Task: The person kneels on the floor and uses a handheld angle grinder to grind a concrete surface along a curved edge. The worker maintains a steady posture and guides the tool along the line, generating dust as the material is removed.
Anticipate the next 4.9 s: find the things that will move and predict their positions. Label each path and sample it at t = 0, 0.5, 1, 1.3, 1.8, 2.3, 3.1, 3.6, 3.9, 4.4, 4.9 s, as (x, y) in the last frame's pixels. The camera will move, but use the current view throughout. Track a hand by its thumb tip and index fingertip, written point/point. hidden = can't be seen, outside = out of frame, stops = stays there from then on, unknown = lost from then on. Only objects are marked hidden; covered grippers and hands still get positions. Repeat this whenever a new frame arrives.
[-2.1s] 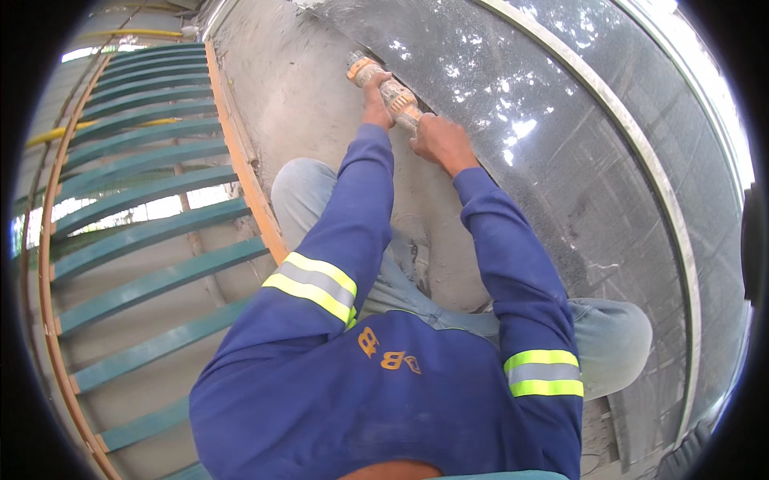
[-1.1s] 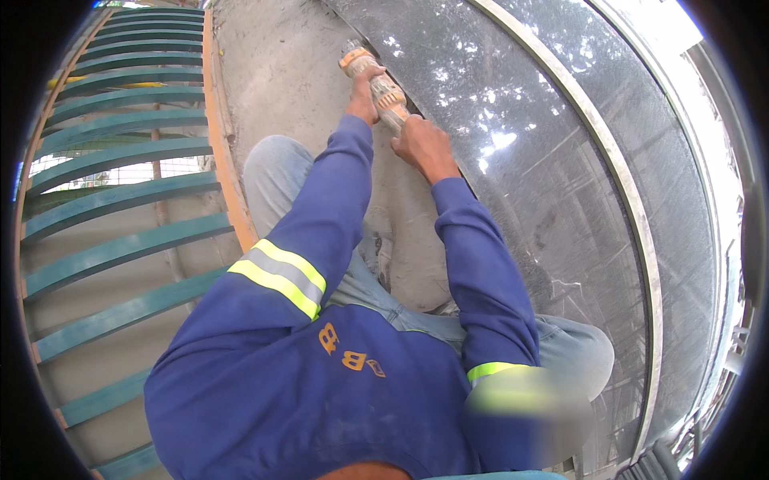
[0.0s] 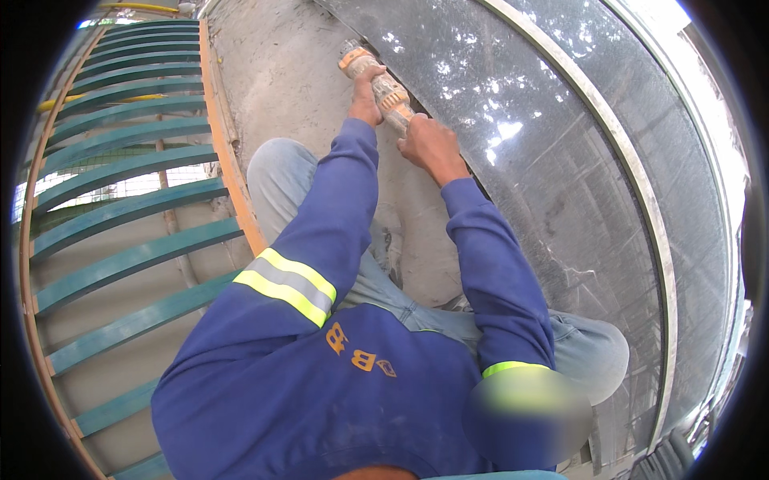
right hand: (402, 143)/(419, 133) (399, 135)/(413, 125) (401, 143)/(418, 132) (404, 136)/(412, 126) (407, 137)/(410, 128) (406, 132)/(407, 123) (399, 134)/(410, 125) (410, 142)/(413, 133) stops

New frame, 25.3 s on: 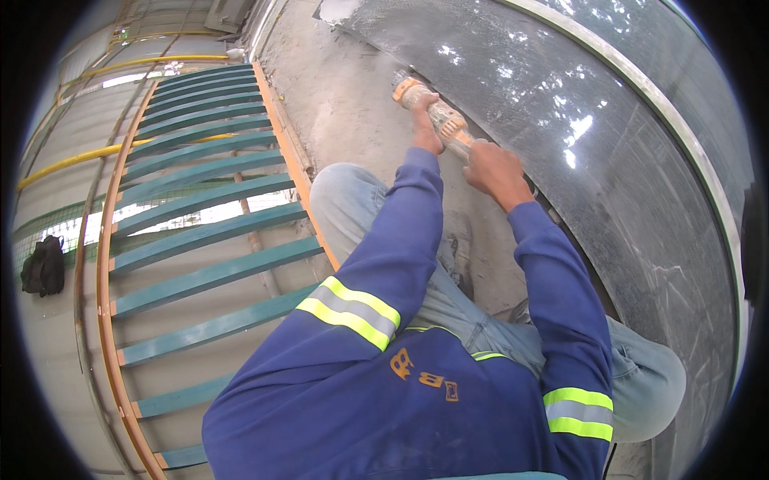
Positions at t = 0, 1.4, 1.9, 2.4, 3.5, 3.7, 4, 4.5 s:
left hand: (433, 96)/(439, 98) (427, 92)/(434, 95) (433, 95)/(438, 97) (431, 93)/(436, 95) (435, 97)/(438, 99) (455, 122)/(440, 95) (449, 120)/(436, 97) (431, 96)/(427, 90)
right hand: (474, 170)/(481, 159) (468, 165)/(474, 154) (475, 171)/(480, 160) (470, 168)/(476, 158) (478, 176)/(480, 166) (477, 175)/(480, 163) (468, 181)/(475, 167) (457, 163)/(464, 151)

